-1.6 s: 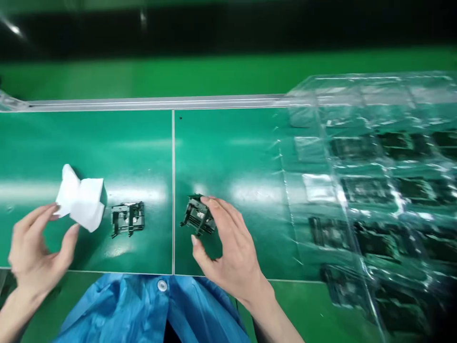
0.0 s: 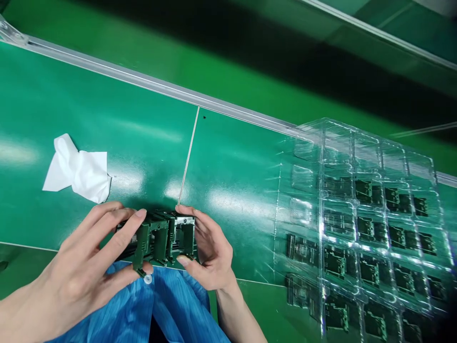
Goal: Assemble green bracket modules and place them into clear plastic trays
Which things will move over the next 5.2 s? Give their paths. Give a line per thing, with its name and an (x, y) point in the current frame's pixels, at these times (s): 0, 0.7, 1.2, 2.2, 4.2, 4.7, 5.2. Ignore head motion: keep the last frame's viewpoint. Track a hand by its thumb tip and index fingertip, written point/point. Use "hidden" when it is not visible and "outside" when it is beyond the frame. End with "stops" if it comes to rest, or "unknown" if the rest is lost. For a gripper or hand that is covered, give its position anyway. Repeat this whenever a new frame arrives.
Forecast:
white wiping cloth: (79, 171) (79, 171) (79, 171) (79, 171) (79, 171) (79, 171) (79, 157)
green bracket module: (149, 239) (143, 234) (140, 239) (136, 212) (435, 241) hidden hidden
green bracket module: (181, 237) (171, 239) (171, 241) (203, 223) (309, 179) stops
left hand: (142, 256)/(148, 211) (134, 245)/(136, 206) (135, 255)/(136, 213) (108, 210)/(122, 235) unknown
right hand: (183, 256)/(195, 212) (176, 259)/(190, 218) (174, 262)/(186, 210) (215, 266)/(213, 278) (375, 200)/(392, 208) unknown

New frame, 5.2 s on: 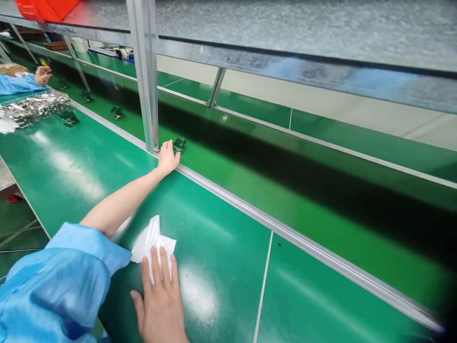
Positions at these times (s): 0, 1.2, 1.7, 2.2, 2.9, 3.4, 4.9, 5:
white wiping cloth: (154, 244) hidden hidden (216, 254) (286, 330) stops
green bracket module: (179, 146) hidden hidden (149, 228) (149, 228) (200, 308) outside outside
green bracket module: (69, 118) (88, 116) (78, 118) (133, 254) outside outside outside outside
left hand: (181, 150)/(176, 141) (91, 116)/(80, 113) (94, 123)/(87, 119) (142, 260)/(146, 239) outside/(200, 327) (216, 308)/(225, 307) outside/(209, 327) outside/(209, 332)

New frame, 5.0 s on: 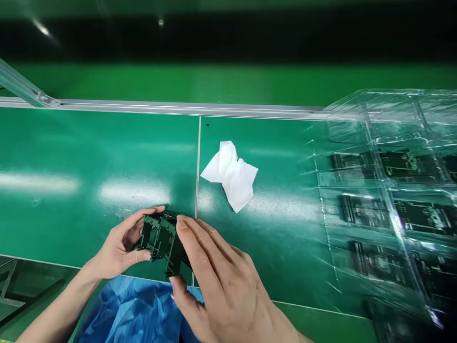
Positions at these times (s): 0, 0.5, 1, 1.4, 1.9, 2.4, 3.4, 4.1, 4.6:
green bracket module: (153, 235) (152, 236) (154, 251) (152, 244) (148, 242) (148, 243) (145, 241) (126, 201) (130, 202)
green bracket module: (176, 249) (178, 245) (183, 241) (182, 241) (178, 243) (176, 244) (173, 242) (208, 221) (204, 202)
left hand: (151, 252)/(153, 210) (151, 250)/(150, 210) (149, 261)/(154, 225) (144, 258)/(148, 221) (143, 259)/(140, 222) (145, 259)/(142, 220) (144, 256)/(146, 217) (98, 225)/(122, 241) (106, 196)/(125, 192)
right hand: (180, 263)/(172, 216) (189, 263)/(177, 222) (181, 259)/(186, 213) (177, 260)/(190, 214) (178, 264)/(189, 215) (180, 263)/(184, 214) (169, 264)/(174, 216) (199, 248)/(199, 253) (227, 202)/(210, 196)

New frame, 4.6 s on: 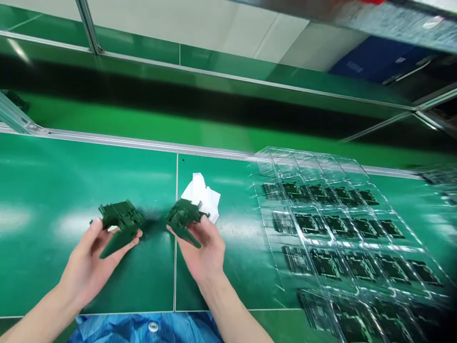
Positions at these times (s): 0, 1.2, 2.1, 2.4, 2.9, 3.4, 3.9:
white wiping cloth: (201, 196) (210, 203) (178, 204) (157, 235) (155, 221) (153, 214) (153, 214)
green bracket module: (184, 219) (216, 244) (216, 253) (211, 247) (204, 247) (190, 250) (184, 255)
left hand: (103, 217)/(115, 215) (201, 209)/(207, 207) (187, 208)/(176, 206) (166, 240)/(155, 231) (159, 230)/(159, 212) (191, 235)/(193, 229) (177, 248)/(189, 229)
right hand: (200, 218)/(188, 214) (211, 255)/(226, 229) (209, 269)/(228, 235) (204, 263)/(225, 233) (198, 264)/(216, 230) (186, 267)/(200, 229) (186, 265)/(190, 236)

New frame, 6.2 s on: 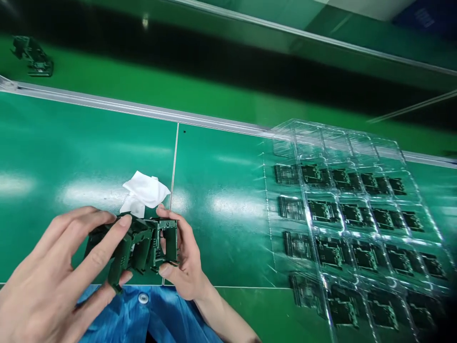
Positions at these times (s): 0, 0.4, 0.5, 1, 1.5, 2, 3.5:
green bracket module: hidden (129, 246) (128, 245) (123, 245) (119, 250) (107, 204) (176, 231)
green bracket module: (164, 243) (164, 246) (163, 249) (156, 248) (155, 246) (197, 221) (236, 226)
right hand: (163, 271)/(166, 210) (160, 273)/(170, 215) (157, 270)/(169, 216) (154, 270)/(167, 215) (149, 278)/(165, 215) (191, 245)/(192, 251) (232, 239)/(252, 210)

